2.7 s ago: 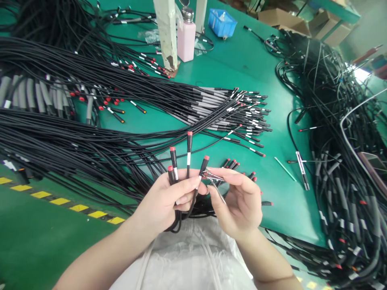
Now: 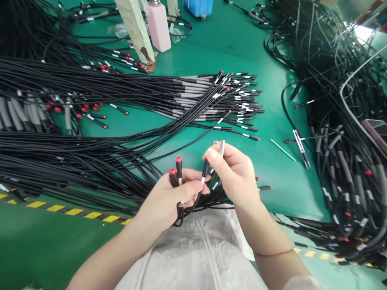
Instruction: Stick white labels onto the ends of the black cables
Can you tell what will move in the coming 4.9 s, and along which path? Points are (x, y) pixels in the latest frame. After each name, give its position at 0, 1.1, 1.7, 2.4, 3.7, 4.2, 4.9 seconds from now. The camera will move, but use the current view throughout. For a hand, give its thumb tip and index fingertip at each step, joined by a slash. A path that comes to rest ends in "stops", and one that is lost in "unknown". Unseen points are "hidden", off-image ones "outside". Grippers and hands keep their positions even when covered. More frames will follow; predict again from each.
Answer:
metal nail clipper: (220, 149) (209, 173) (209, 177) (210, 173) (225, 162) (222, 161) (221, 148)
small bunch of red-capped black cables: (186, 179) (181, 174) (179, 176) (182, 175) (185, 180) (186, 163) (180, 150)
left hand: (209, 180)/(206, 182) (203, 174)/(194, 172) (203, 176)/(195, 173) (204, 173)/(200, 179) (209, 175)/(202, 173) (215, 159)/(208, 163) (215, 149)/(203, 153)
right hand: (207, 148)/(205, 161) (208, 186)/(222, 171) (209, 186)/(216, 180) (208, 186)/(221, 173) (225, 163)/(236, 133) (221, 176)/(242, 154) (220, 156)/(231, 144)

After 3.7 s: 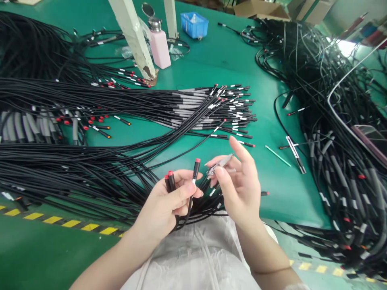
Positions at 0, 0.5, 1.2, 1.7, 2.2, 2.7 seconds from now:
metal nail clipper: (218, 168) (213, 167) (211, 155) (190, 129) (194, 133) (192, 140)
small bunch of red-capped black cables: (181, 185) (181, 170) (175, 158) (152, 142) (158, 140) (160, 146)
left hand: (203, 180)/(198, 179) (206, 165)/(202, 169) (204, 157)/(196, 160) (177, 133)/(185, 163) (182, 132)/(184, 157) (185, 139)/(183, 167)
right hand: (218, 169)/(226, 142) (214, 181)/(228, 160) (211, 162)/(217, 152) (197, 150)/(198, 114) (198, 151)/(200, 120) (197, 154)/(195, 141)

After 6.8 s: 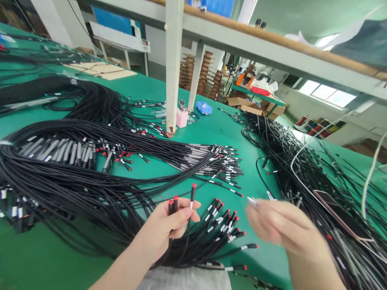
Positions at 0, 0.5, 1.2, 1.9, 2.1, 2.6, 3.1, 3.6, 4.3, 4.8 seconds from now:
metal nail clipper: hidden (210, 185) (220, 183) (207, 184) (205, 182) (202, 191) (210, 181) (275, 195) (252, 193) (225, 211)
green swab stick: hidden (260, 206) (260, 206) (260, 206) (260, 206) (260, 206) (260, 206) (264, 203) (243, 197) (207, 207)
small bunch of red-capped black cables: (180, 206) (188, 208) (186, 205) (188, 205) (186, 204) (183, 201) (187, 201) (193, 199) (191, 205) (191, 210)
left hand: (197, 206)/(197, 208) (203, 209)/(200, 213) (195, 208)/(201, 207) (196, 204)/(196, 207) (198, 211)/(194, 213) (194, 203)/(192, 202) (195, 202)/(192, 205) (206, 207)/(200, 207) (202, 209)/(200, 205) (203, 213)/(200, 206)

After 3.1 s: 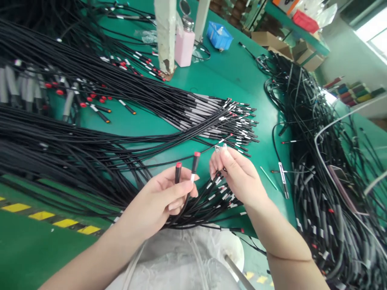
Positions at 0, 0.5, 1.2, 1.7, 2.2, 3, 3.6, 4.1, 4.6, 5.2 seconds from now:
metal nail clipper: (222, 150) (290, 168) (274, 169) (239, 193) (236, 194) (231, 199) (294, 177) (228, 193) (223, 190) (225, 196)
green swab stick: (268, 178) (273, 176) (261, 173) (213, 186) (211, 186) (207, 200) (270, 175) (273, 175) stops
small bunch of red-capped black cables: (186, 176) (195, 172) (191, 181) (191, 187) (190, 186) (191, 190) (192, 193) (199, 192) (201, 190) (197, 190)
left hand: (199, 179)/(192, 181) (213, 185)/(203, 182) (208, 188)/(203, 180) (208, 194)/(204, 181) (207, 193)/(204, 182) (206, 199)/(203, 184) (207, 200)/(212, 188) (214, 202)/(212, 184) (213, 198)/(212, 180) (212, 202)/(211, 184)
right hand: (224, 149)/(218, 170) (278, 166)/(276, 173) (262, 178)/(253, 180) (220, 194)/(214, 191) (222, 194)/(213, 192) (219, 204)/(211, 205) (285, 175)/(273, 169) (223, 205)/(249, 195) (219, 201)/(236, 192) (218, 209)/(244, 200)

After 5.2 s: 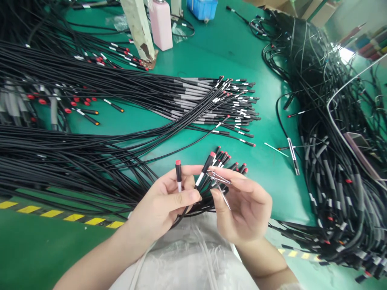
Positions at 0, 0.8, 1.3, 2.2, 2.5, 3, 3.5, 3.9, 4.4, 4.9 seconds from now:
metal nail clipper: (219, 181) (216, 179) (221, 167) (207, 189) (207, 191) (214, 189) (211, 193) (218, 184) (221, 165) (226, 167)
small bunch of red-capped black cables: (190, 179) (188, 180) (201, 191) (192, 186) (193, 187) (192, 186) (196, 187) (198, 187) (206, 191) (207, 190)
left hand: (206, 189)/(205, 171) (205, 187)/(203, 171) (211, 196)/(209, 216) (201, 193)/(201, 193) (201, 194)/(202, 196) (204, 192)/(200, 192) (207, 195)/(197, 195) (208, 194)/(203, 191) (212, 197)/(211, 188) (206, 197)/(208, 192)
right hand: (214, 196)/(236, 183) (214, 186)/(226, 178) (207, 176)/(205, 186) (209, 203)/(225, 190) (207, 204)/(220, 191) (214, 202)/(230, 191) (209, 205)/(225, 196) (221, 190)/(231, 177) (212, 168)/(206, 179) (216, 169)/(216, 178)

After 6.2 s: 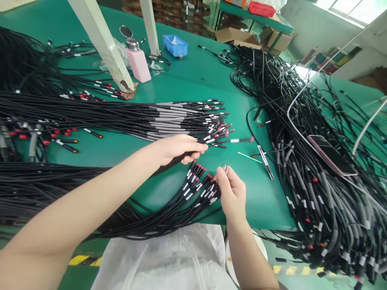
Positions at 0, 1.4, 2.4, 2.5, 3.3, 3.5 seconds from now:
metal nail clipper: (224, 169) (184, 184) (180, 184) (180, 186) (192, 175) (191, 177)
large bunch of red-capped black cables: (206, 142) (134, 155) (138, 159) (138, 159) (145, 159) (143, 159)
left hand: (209, 151)/(199, 155) (171, 181)/(172, 177) (172, 185)/(174, 185) (173, 186)/(173, 186) (178, 191)/(176, 187) (178, 191)/(172, 190)
right hand: (219, 167)/(214, 181) (186, 194)/(193, 177) (183, 193)/(191, 179) (182, 195)/(190, 181) (193, 181)/(203, 171) (193, 182)/(202, 169)

